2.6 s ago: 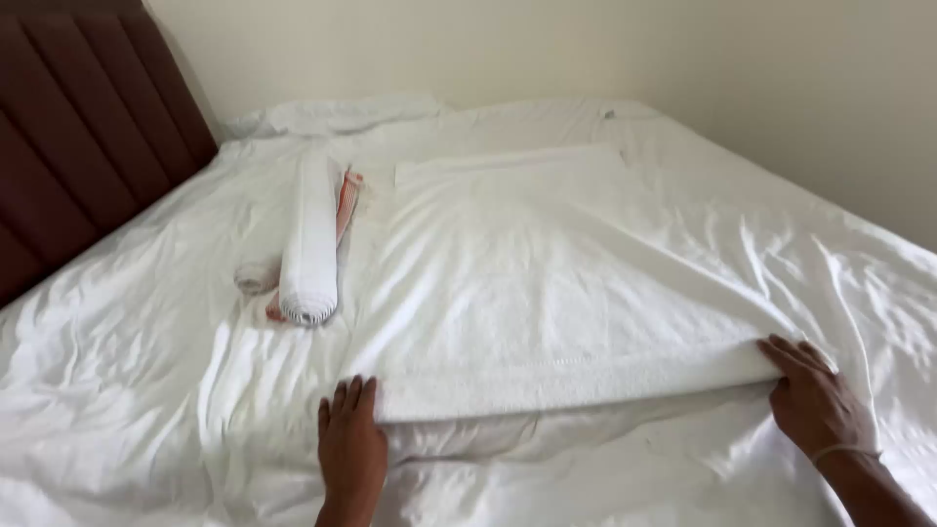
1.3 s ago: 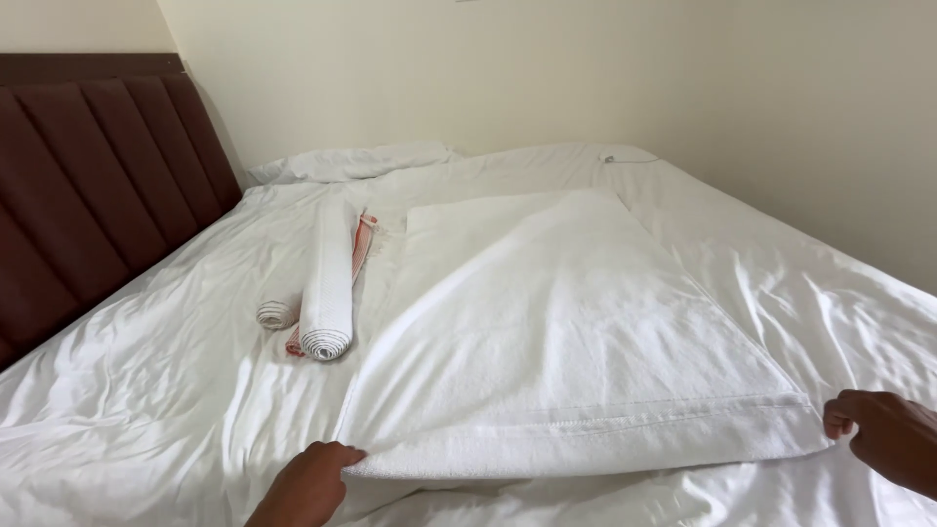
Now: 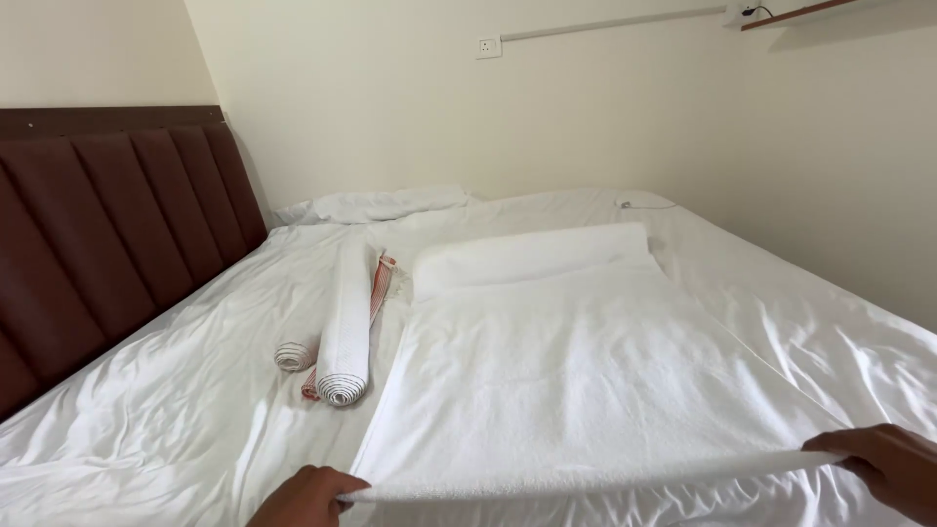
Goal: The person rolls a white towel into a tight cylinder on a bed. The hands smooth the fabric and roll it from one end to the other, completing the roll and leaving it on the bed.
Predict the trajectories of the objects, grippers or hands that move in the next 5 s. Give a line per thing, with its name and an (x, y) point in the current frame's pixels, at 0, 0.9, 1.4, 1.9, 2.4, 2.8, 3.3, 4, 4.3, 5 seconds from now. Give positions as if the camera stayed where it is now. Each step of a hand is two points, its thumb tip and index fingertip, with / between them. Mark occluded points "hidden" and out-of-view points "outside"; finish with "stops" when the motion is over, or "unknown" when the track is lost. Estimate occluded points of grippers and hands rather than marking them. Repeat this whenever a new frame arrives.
white bath towel: (564, 373) (574, 390) (581, 377) stops
left hand: (328, 504)/(360, 487) (350, 506)/(361, 502) (374, 490)/(360, 496) (487, 511)/(482, 452) outside/(491, 470) outside/(493, 473) outside/(487, 468) (398, 526)/(409, 464) (403, 524)/(410, 465) (387, 526)/(408, 472)
right hand: (827, 461)/(799, 449) (872, 474)/(863, 458) (865, 448)/(888, 452) (854, 457)/(894, 447) outside/(569, 466) (806, 502)/(798, 433) (758, 494)/(727, 448) (805, 487)/(780, 443) (813, 486)/(788, 449) (824, 491)/(792, 460)

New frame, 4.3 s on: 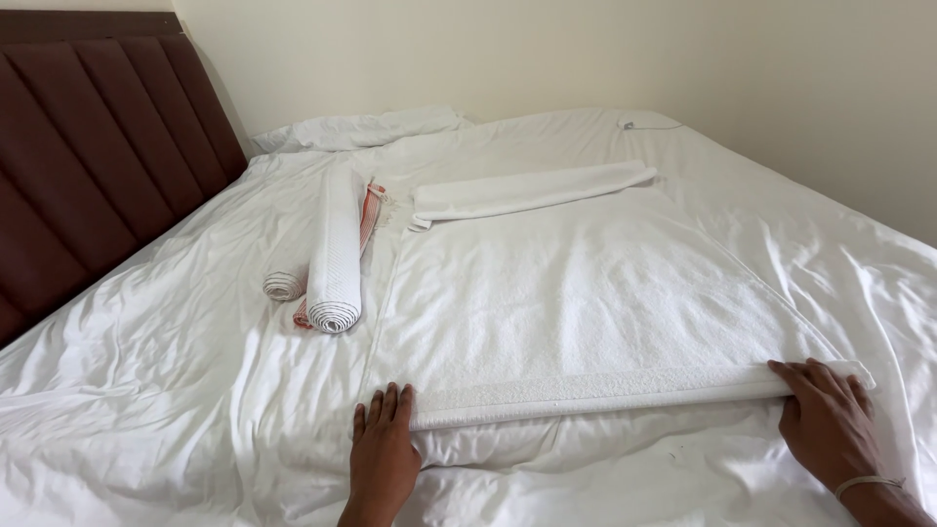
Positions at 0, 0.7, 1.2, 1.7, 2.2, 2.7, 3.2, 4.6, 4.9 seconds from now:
white bath towel: (574, 303) (569, 305) (574, 317) (571, 298) (556, 298) (553, 322) (560, 331) (564, 317) (561, 238)
left hand: (399, 441)/(403, 388) (383, 443)/(401, 395) (381, 455)/(399, 412) (360, 423)/(345, 409) (341, 382)/(336, 401) unknown
right hand: (793, 397)/(774, 365) (804, 402)/(776, 375) (795, 429)/(780, 396) (845, 373)/(866, 368) (831, 321)/(839, 334) (830, 362)/(835, 361) (818, 394)/(862, 400) (769, 406)/(762, 364) (807, 231)/(781, 217)

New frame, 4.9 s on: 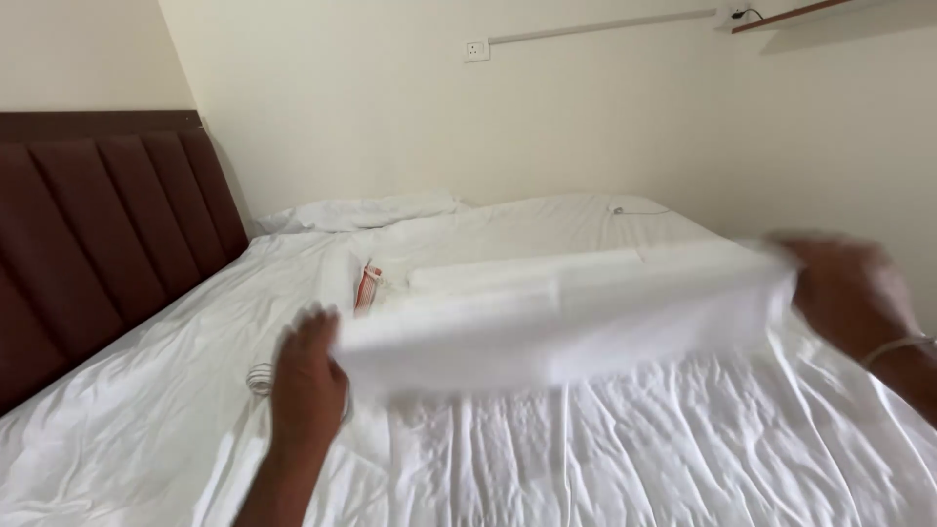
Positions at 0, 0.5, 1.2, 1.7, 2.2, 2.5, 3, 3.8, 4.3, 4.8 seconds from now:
white bath towel: (559, 322) (548, 372) (561, 394) (559, 398) (552, 401) (543, 393) (558, 396) stops
left hand: (337, 385)/(352, 344) (338, 476)/(362, 433) outside/(386, 486) outside/(443, 480) outside/(440, 483) outside/(440, 481) outside/(430, 482) outside/(421, 493) outside/(419, 503) (393, 526)/(401, 486)
right hand: (809, 316)/(781, 301) (805, 435)/(755, 392) (826, 526)/(782, 484) outside/(584, 474) (747, 512)/(726, 430) (729, 426)/(725, 415) (668, 525)/(637, 459) (751, 509)/(696, 466) outside/(711, 486) (740, 468)/(724, 435)

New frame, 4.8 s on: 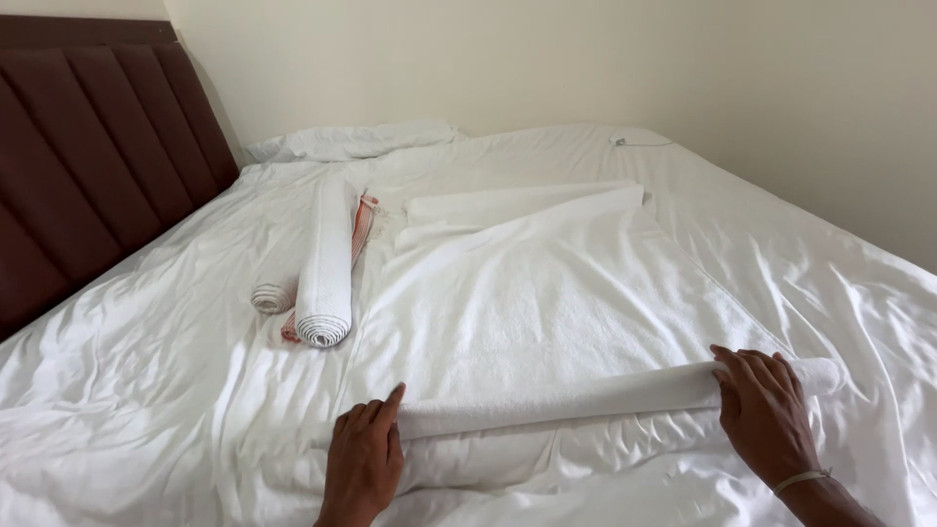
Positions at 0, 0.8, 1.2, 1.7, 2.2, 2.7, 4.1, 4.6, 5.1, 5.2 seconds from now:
white bath towel: (553, 315) (537, 304) (549, 295) (553, 301) (552, 294) (556, 296) (557, 316) (550, 323) (554, 311) (557, 316)
left hand: (393, 422)/(399, 388) (376, 390)/(342, 365) (421, 421)/(401, 380) (417, 418)/(399, 383) (374, 413)/(304, 396) (416, 413)/(413, 378) (356, 450)/(374, 399) (349, 453)/(364, 418) (324, 445)/(327, 416) (330, 450)/(332, 423)
right hand: (725, 377)/(713, 347) (592, 408)/(576, 378) (676, 390)/(676, 340) (727, 383)/(745, 331) (710, 384)/(707, 345) (693, 386)/(681, 349) (816, 421)/(787, 373) (818, 428)/(792, 381) (846, 410)/(840, 380) (838, 410)/(830, 382)

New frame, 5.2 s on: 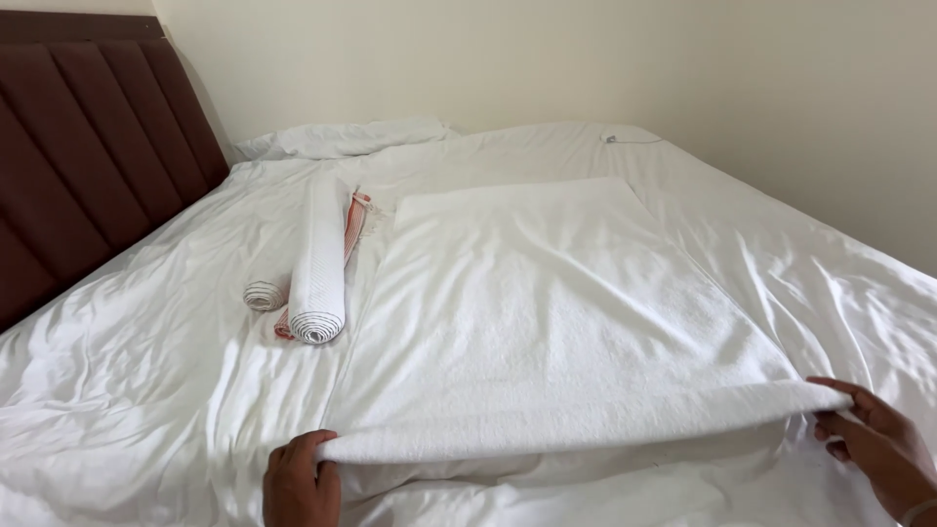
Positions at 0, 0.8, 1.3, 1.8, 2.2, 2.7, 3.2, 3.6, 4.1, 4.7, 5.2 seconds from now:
white bath towel: (549, 325) (547, 315) (544, 315) (536, 318) (535, 317) (536, 317) (535, 312) (537, 309) (546, 310) (546, 314) (549, 326)
left hand: (326, 461)/(329, 434) (341, 415)/(317, 438) (361, 430)/(335, 408) (440, 432)/(421, 392) (441, 434)/(415, 396) (436, 424)/(418, 393) (436, 424)/(417, 391) (446, 428)/(422, 389) (386, 435)/(403, 390) (361, 447)/(381, 395) (341, 472)/(380, 422)
right hand: (824, 414)/(815, 386) (815, 385)/(829, 404) (818, 383)/(846, 394) (633, 371)/(618, 360) (680, 398)/(674, 351) (654, 426)/(652, 370) (582, 408)/(585, 372) (701, 400)/(709, 348) (704, 410)/(685, 380) (757, 415)/(728, 375) (770, 405)/(755, 396)

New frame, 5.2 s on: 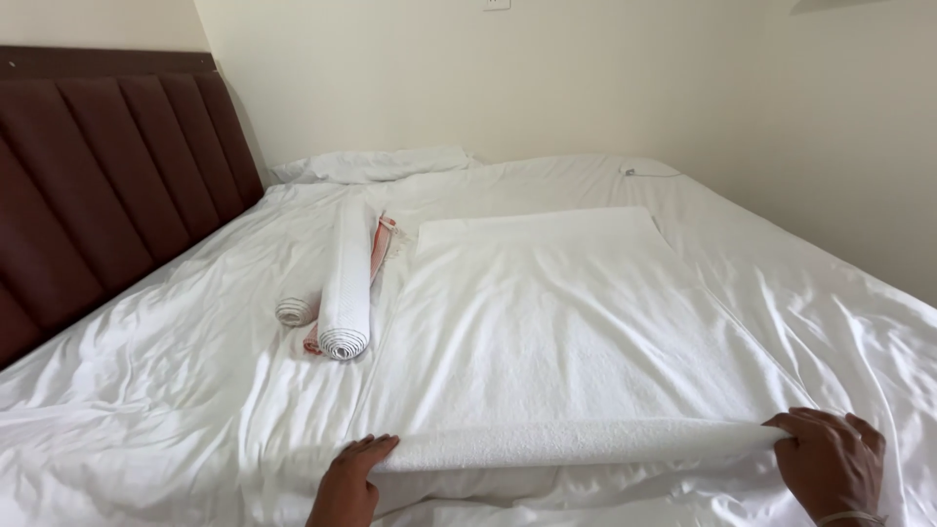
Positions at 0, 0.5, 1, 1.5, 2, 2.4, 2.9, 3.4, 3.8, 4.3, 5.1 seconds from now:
left hand: (357, 482)/(396, 435) (343, 445)/(325, 420) (346, 432)/(342, 426) (336, 421)/(337, 434) (350, 428)/(333, 445) (473, 421)/(450, 394) (413, 394)/(377, 371) (378, 386)/(370, 367) (430, 365)/(422, 347) (456, 433)/(438, 398) (468, 473)/(472, 410)
right hand: (785, 437)/(770, 427) (824, 424)/(828, 402) (824, 417)/(822, 420) (817, 405)/(836, 413) (822, 405)/(844, 418) (730, 394)/(730, 381) (699, 370)/(712, 350) (680, 413)/(670, 387) (678, 412)/(671, 387) (683, 414)/(677, 383) (604, 464)/(570, 398)

